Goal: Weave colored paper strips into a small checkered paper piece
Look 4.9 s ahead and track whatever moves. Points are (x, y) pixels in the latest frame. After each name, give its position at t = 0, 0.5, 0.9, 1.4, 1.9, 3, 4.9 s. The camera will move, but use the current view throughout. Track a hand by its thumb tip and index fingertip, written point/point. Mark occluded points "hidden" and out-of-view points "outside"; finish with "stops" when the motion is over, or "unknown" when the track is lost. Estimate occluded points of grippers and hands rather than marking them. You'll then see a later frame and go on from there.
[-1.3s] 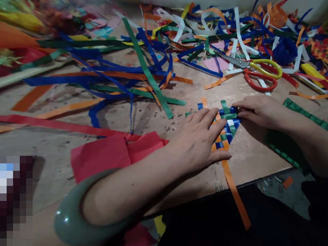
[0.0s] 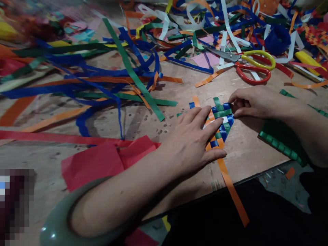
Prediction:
multicolored checkered woven paper piece: (215, 123) (215, 123) (215, 123) (217, 123) (217, 123) (210, 121) (209, 126)
left hand: (226, 152)/(221, 119) (225, 151)/(221, 119) (226, 152)/(221, 119) (226, 151)/(221, 119) (228, 151)/(222, 119) (190, 123)/(185, 113) unknown
right hand: (231, 113)/(225, 104) (231, 109)/(223, 104) (230, 105)/(223, 104) (229, 103)/(223, 105) (230, 102)/(226, 105) (214, 107)/(208, 106) (201, 114)/(204, 119)

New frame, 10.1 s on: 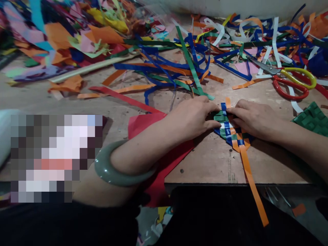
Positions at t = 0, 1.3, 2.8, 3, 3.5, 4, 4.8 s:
multicolored checkered woven paper piece: (232, 127) (239, 126) (237, 127) (236, 128) (232, 126) (232, 127) (234, 124)
left hand: (217, 122)/(219, 113) (234, 126)/(225, 119) (232, 123)/(226, 119) (231, 124)/(225, 118) (216, 112)/(215, 113) (215, 116)/(213, 116) (211, 107)/(215, 106)
right hand: (233, 117)/(226, 114) (245, 110)/(237, 105) (243, 119)/(242, 116) (242, 120)/(239, 115) (239, 121)/(237, 121) (235, 122)/(232, 120) (237, 118)/(233, 113)

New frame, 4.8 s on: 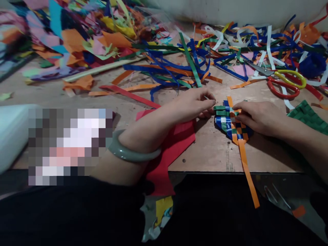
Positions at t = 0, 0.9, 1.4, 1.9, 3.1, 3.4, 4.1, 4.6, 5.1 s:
multicolored checkered woven paper piece: (232, 121) (241, 121) (241, 120) (245, 105) (232, 79) (233, 81) (248, 80) (251, 79) (225, 86)
left hand: (211, 105)/(214, 103) (231, 129)/(230, 132) (222, 119)/(221, 121) (227, 123)/(231, 108) (229, 97)/(225, 98) (231, 99)/(226, 99) (235, 117)/(241, 99) (225, 97)/(217, 98) (242, 109)/(238, 98)
right hand: (234, 115)/(231, 111) (248, 104)/(247, 105) (247, 106)/(245, 108) (248, 95)/(249, 95) (250, 80)/(249, 83) (248, 80)/(256, 91) (236, 113)/(227, 93) (246, 93)/(240, 96) (231, 121)/(221, 98)

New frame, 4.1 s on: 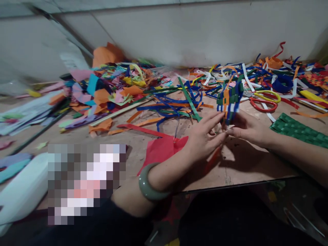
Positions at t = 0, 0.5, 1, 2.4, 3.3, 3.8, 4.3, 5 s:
multicolored checkered woven paper piece: (229, 104) (231, 103) (213, 111) (216, 113) (216, 113) (215, 111) (213, 110) (210, 114)
left hand: (226, 133)/(228, 118) (215, 119)/(209, 120) (229, 126)/(225, 117) (225, 118)/(222, 118) (225, 117)/(224, 118) (224, 117)/(219, 118) (217, 116)/(215, 117) (214, 117)/(212, 117)
right hand: (223, 131)/(215, 115) (228, 114)/(226, 116) (223, 137)/(212, 120) (232, 102)/(239, 108) (231, 101)/(238, 110) (235, 97)/(237, 108) (234, 108)/(227, 113) (236, 123)/(222, 127)

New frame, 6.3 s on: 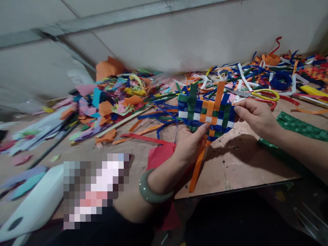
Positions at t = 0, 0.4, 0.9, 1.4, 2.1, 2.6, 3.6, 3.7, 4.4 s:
multicolored checkered woven paper piece: (207, 115) (211, 118) (212, 121) (215, 124) (207, 119) (188, 107) (189, 108) (189, 108) (192, 109)
scissors with red and yellow handles: (254, 96) (254, 96) (254, 96) (254, 96) (253, 95) (257, 95) (270, 95) (270, 96) (268, 98)
left hand: (216, 120)/(211, 112) (218, 121)/(214, 117) (212, 116)/(209, 119) (217, 123)/(216, 122) (214, 126)/(209, 122) (197, 109)/(192, 101) (195, 106)/(191, 103) (195, 107)/(191, 103) (198, 109)/(192, 102)
right hand: (228, 107)/(232, 113) (230, 111)/(230, 114) (228, 112)/(232, 115) (229, 111)/(231, 115) (257, 101)/(258, 87) unknown

